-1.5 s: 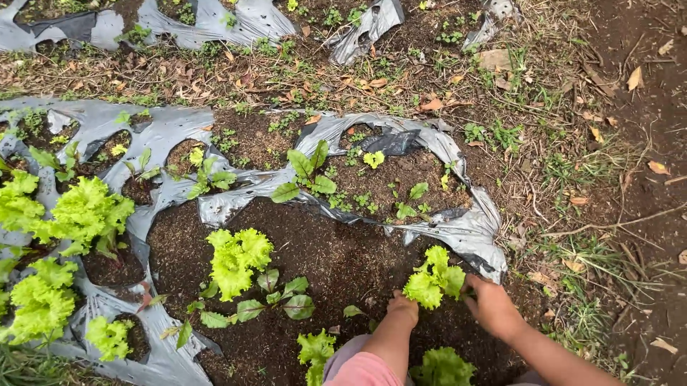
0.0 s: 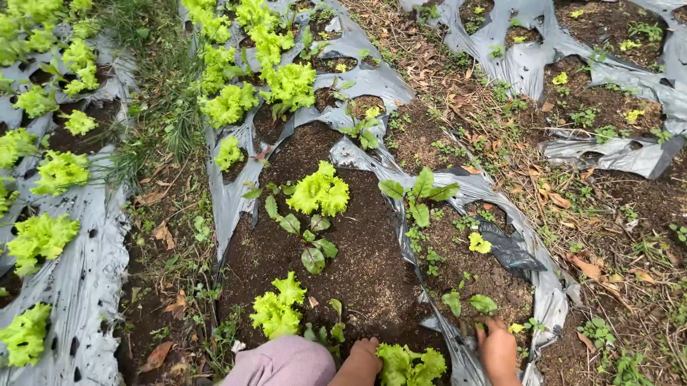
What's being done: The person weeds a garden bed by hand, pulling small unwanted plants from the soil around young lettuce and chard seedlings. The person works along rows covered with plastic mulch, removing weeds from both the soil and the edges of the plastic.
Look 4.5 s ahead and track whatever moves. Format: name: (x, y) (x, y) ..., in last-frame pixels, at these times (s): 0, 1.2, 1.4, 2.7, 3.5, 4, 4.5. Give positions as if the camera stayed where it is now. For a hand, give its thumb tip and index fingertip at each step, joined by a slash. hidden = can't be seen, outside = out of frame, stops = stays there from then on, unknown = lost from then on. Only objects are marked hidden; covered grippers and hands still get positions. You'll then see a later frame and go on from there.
left hand: (382, 361)/(374, 350) (383, 358)/(380, 343) (376, 352)/(376, 345) (384, 321)/(386, 316) (430, 288)/(429, 284) (437, 280)/(439, 274) (436, 292)/(441, 284)
right hand: (478, 328)/(478, 319) (464, 322)/(469, 317) (468, 323)/(473, 320) (498, 309)/(505, 302) (468, 278)/(470, 268) (470, 296)/(467, 291) (475, 298)/(473, 293)

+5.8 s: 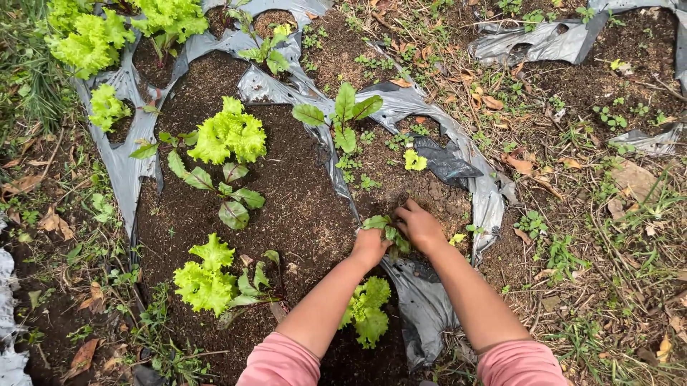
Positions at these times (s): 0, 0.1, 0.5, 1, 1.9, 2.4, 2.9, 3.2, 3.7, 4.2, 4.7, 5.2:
small green weed sprig: (474, 229) (474, 229) (474, 229) (474, 229) (474, 229) (460, 211) (473, 199) hidden hidden hidden hidden hidden
left hand: (390, 243)/(380, 239) (387, 242)/(382, 238) (392, 253)/(390, 245) (417, 246)/(414, 234) (429, 244)/(428, 235) (438, 268)/(435, 264) (443, 234)/(446, 226) (434, 230)/(440, 229) (435, 246)/(439, 243) (431, 262)/(432, 265) (435, 256)/(438, 260) (435, 252)/(435, 258)
right hand: (404, 225)/(403, 212) (408, 227)/(406, 218) (435, 238)/(433, 228) (467, 265)/(460, 256) (481, 229)/(477, 218) (469, 217)/(468, 209) (478, 207)/(476, 198) (472, 228)/(468, 220) (466, 262)/(460, 255) (457, 271)/(445, 266) (453, 260)/(444, 259) (451, 253)/(447, 259)

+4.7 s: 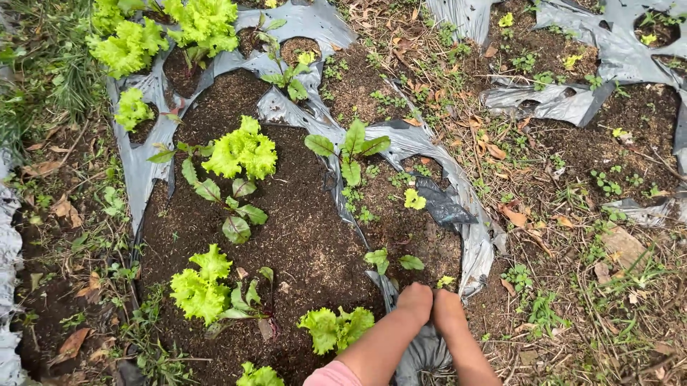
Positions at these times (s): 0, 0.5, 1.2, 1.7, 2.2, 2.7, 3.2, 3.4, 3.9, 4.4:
left hand: (422, 296)/(424, 299) (422, 292)/(422, 297) (422, 289)/(424, 292) (421, 283)/(420, 287) (421, 279)/(419, 279) (516, 273)/(504, 257) (417, 187)/(413, 178) (395, 194)/(392, 188) (381, 205)/(379, 206) (390, 212)/(386, 211)

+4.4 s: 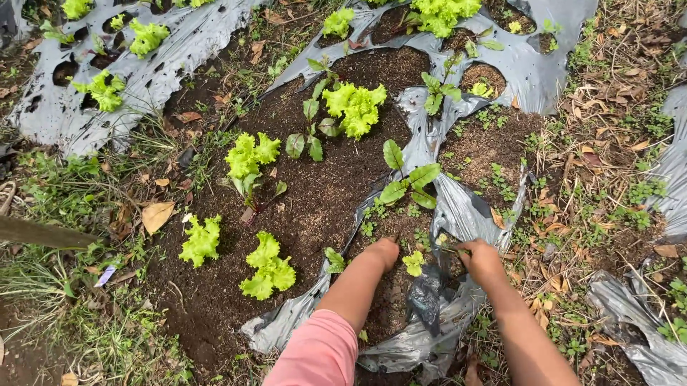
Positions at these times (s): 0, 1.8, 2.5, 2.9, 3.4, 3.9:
left hand: (387, 259)/(390, 256) (383, 268)/(383, 258) (395, 272)/(390, 264) (398, 266)/(395, 264) (411, 263)/(404, 251) (411, 262)/(406, 248)
right hand: (459, 257)/(458, 251) (415, 195)/(405, 210) (395, 222)/(388, 213) (406, 227)/(397, 223) (419, 218)/(412, 216) (409, 195)/(398, 209)

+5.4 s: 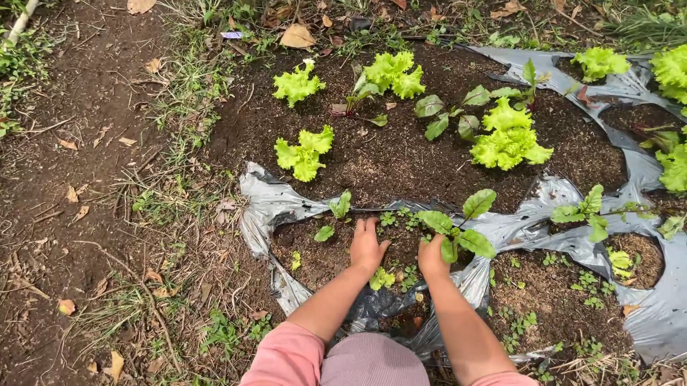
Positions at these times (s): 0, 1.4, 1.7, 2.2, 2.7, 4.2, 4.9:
leafy green weed clump: (409, 219) (409, 219) (413, 223) (416, 223) (420, 226) (422, 223) (415, 229)
left hand: (387, 241)/(375, 223) (390, 238)/(380, 221) (392, 235)/(388, 229) (398, 231)/(391, 218) (404, 222)/(400, 217) (391, 217)/(388, 211) (390, 219)/(387, 215)
right hand: (424, 245)/(434, 241) (411, 240)/(419, 230) (416, 239)/(418, 234) (417, 231)/(428, 229) (421, 226)/(425, 226) (417, 223)/(421, 216) (410, 232)/(412, 227)

